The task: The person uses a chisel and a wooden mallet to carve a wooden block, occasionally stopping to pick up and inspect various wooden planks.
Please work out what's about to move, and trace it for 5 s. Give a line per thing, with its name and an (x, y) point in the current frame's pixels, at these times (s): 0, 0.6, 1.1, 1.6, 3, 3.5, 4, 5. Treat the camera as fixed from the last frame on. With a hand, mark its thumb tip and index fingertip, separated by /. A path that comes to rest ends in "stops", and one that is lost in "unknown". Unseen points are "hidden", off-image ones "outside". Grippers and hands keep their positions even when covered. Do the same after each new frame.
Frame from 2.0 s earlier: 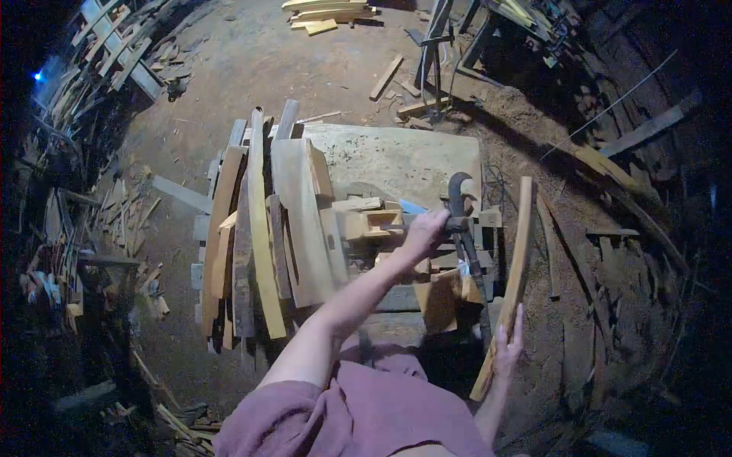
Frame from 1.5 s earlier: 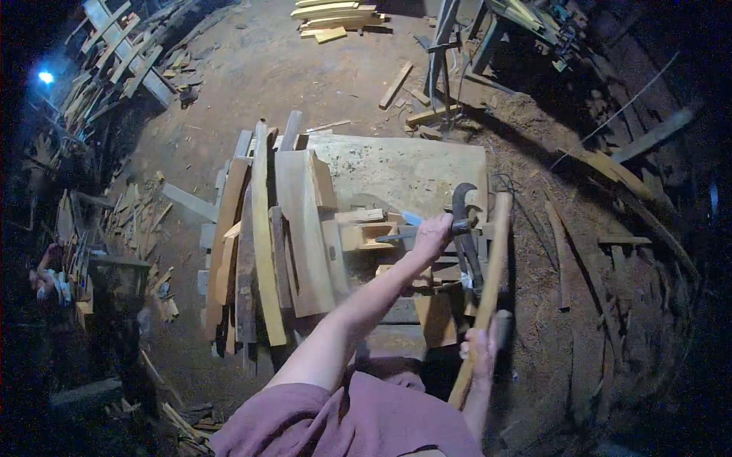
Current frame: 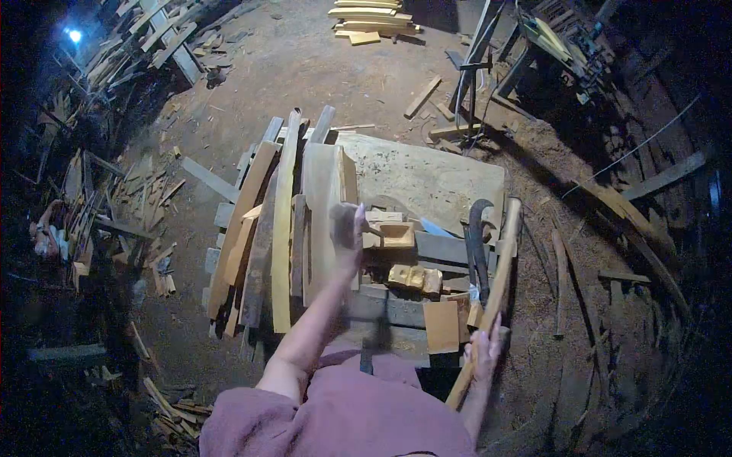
curved wooden stick used as mallet: (495, 299) (417, 259) (512, 296) (353, 283) (533, 310) (502, 308) (316, 332) (550, 313)
chisel: (344, 223) (344, 237) (338, 229) (333, 237) (460, 234) (406, 215) (332, 242) (448, 211)
left hand: (364, 213)/(363, 216) (360, 227)/(359, 225) (347, 220)/(353, 223) (346, 234)/(340, 224) (472, 241)/(473, 228) (412, 215)/(413, 203) (346, 233)/(350, 232) (467, 216)/(465, 204)
right hand: (484, 334)/(496, 315) (427, 330)/(439, 294) (499, 335)/(522, 311) (405, 342)/(394, 313) (513, 334)/(521, 330) (494, 333)/(504, 319) (352, 356)/(319, 337) (539, 339)/(536, 329)

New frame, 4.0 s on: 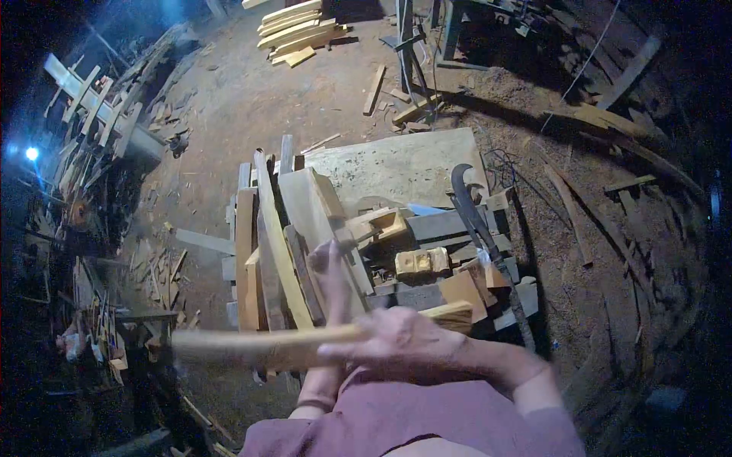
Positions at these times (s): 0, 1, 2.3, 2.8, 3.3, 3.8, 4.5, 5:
curved wooden stick used as mallet: (326, 343) (557, 246) (378, 312) (529, 235) (488, 259) (494, 283) (393, 319) (464, 305)
chisel: (326, 258) (421, 190) (344, 243) (382, 214) (433, 210) (354, 247) (253, 341) hidden
left hand: (335, 246)/(339, 244) (441, 187)/(435, 177) (353, 237)/(353, 233) (396, 209)/(391, 208) (450, 209)/(443, 203) (367, 234)/(357, 237) (258, 330)/(253, 329) (315, 283)/(299, 288)
right hand: (368, 354)/(328, 346) (555, 278)/(549, 269) (416, 309)/(388, 305) (526, 274)/(519, 267) (490, 283)/(489, 274) (503, 303)/(514, 283) (456, 347)/(458, 314) (496, 333)/(503, 302)

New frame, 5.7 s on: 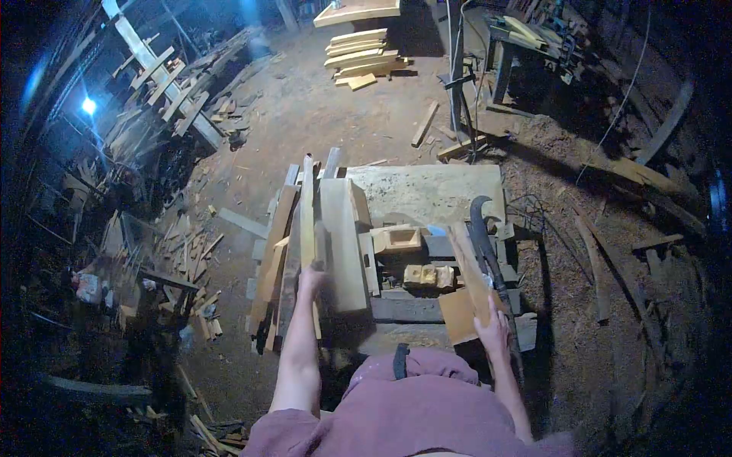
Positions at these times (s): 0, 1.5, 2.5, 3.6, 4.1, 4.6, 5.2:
curved wooden stick used as mallet: (475, 280) (486, 217) (486, 217) (481, 256) (466, 266) (498, 312) (472, 294)
chisel: hidden (342, 357) (366, 331) (312, 250) (340, 245) (394, 226) (413, 239)
short wooden block with rectangular mortise: (397, 239) (445, 188) (450, 197) stops
short yellowish block with two holes: (429, 276) (429, 276) (406, 214) (418, 206) stops
long wooden block with several mortises: (319, 254) (347, 321) (370, 302) (396, 272) stops
left hand: (327, 273)/(321, 267) (356, 355)/(345, 345) (378, 333)/(370, 321) (336, 237)/(324, 235) (356, 243)/(353, 240) (405, 236)/(403, 226) (417, 250)/(422, 229)
right hand: (478, 321)/(492, 296) (443, 198)/(452, 178) (404, 216)/(396, 202) (493, 282)/(500, 264) (485, 310)/(498, 286) (488, 336)/(486, 329) (456, 342)/(458, 340)

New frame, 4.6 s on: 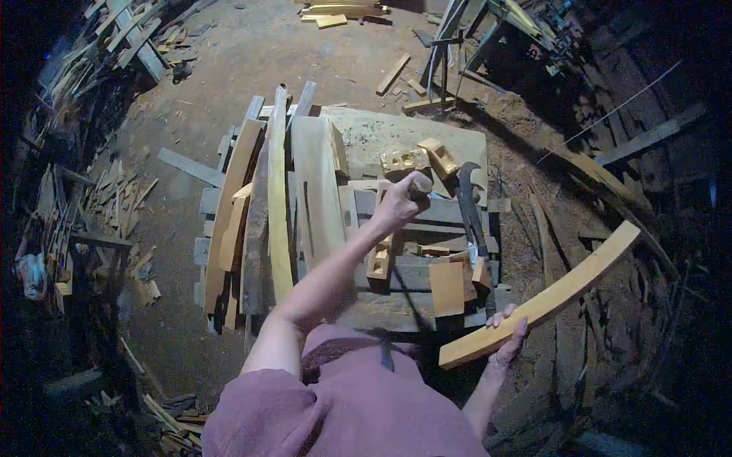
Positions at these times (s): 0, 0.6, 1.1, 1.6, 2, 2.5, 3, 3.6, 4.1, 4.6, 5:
curved wooden stick used as mallet: (547, 302) (518, 281) (513, 275) (502, 271) (437, 264) (435, 256) (487, 274) (473, 268) (431, 255) (497, 261) (476, 257)
chisel: (414, 189) (424, 204) (417, 221) (413, 221) (410, 218) (406, 214) (401, 209) (412, 224) (400, 211) (386, 195) (376, 204)
left hand: (427, 202)/(425, 190) (428, 217)/(436, 193) (426, 237)/(423, 219) (418, 240)/(426, 217) (413, 243)/(419, 221) (411, 247)/(416, 226) (418, 217)/(410, 211) (422, 235)/(419, 218) (416, 242)/(419, 222) (409, 195)/(400, 191) (394, 210)/(383, 200)
right hand: (521, 321)/(511, 311) (482, 325)/(478, 321) (463, 335)/(480, 317) (454, 330)/(477, 308) (433, 324)/(460, 298) (430, 324)/(462, 293) (458, 328)/(482, 315) (441, 326)/(471, 304) (428, 319)/(457, 288) (466, 316)/(490, 300) (449, 317)/(478, 303)

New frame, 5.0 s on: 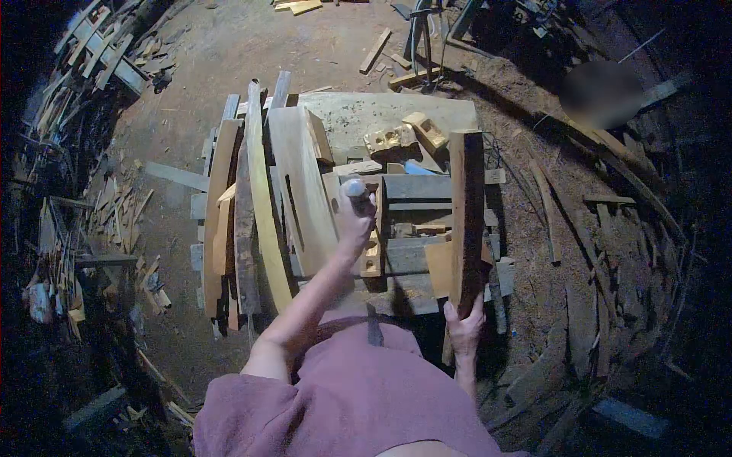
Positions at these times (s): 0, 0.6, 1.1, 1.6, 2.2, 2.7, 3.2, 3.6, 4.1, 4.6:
curved wooden stick used as mallet: (464, 240) (419, 224) (462, 236) (423, 198) (428, 208) (441, 207) (442, 208) (430, 217) (421, 212) (425, 208)
chisel: (356, 191) (363, 201) (361, 209) (374, 202) (381, 206) (389, 202) (386, 197) (374, 199) (354, 202) (353, 200)
left hand: (375, 195)/(362, 186) (378, 204)/(367, 197) (372, 230)/(371, 208) (385, 210)/(371, 196) (396, 212)/(386, 205) (404, 209)/(392, 202) (395, 207)/(383, 196) (388, 201)/(379, 194) (369, 199)/(360, 200) (369, 200)/(360, 200)
right hand: (443, 304)/(475, 285) (429, 297)/(454, 258) (450, 295)/(471, 267) (443, 267)/(461, 226) (462, 276)/(469, 230) (473, 278)/(478, 234) (473, 274)/(479, 236) (458, 285)/(469, 239) (459, 277)/(465, 235) (462, 270)/(467, 231)

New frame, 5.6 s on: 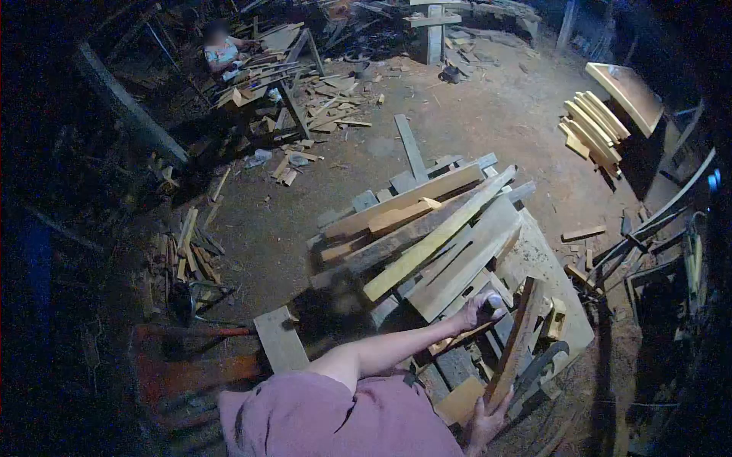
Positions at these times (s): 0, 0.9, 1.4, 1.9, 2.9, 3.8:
curved wooden stick used as mallet: (515, 348) (509, 363) (512, 364) (509, 371) (524, 435) (504, 427)
chisel: (493, 303) (496, 307) (498, 317) (502, 319) (483, 281) (506, 327)
left hand: (499, 312)/(493, 305) (500, 318)/(500, 308) (503, 328)/(501, 319) (506, 331)/(503, 322) (486, 291)/(490, 289) (502, 341)/(511, 330)
right hand: (481, 403)/(513, 389) (481, 417)/(518, 400) (486, 422)/(520, 404) (474, 426)/(511, 413) (461, 455)/(463, 454) outside/(440, 455)

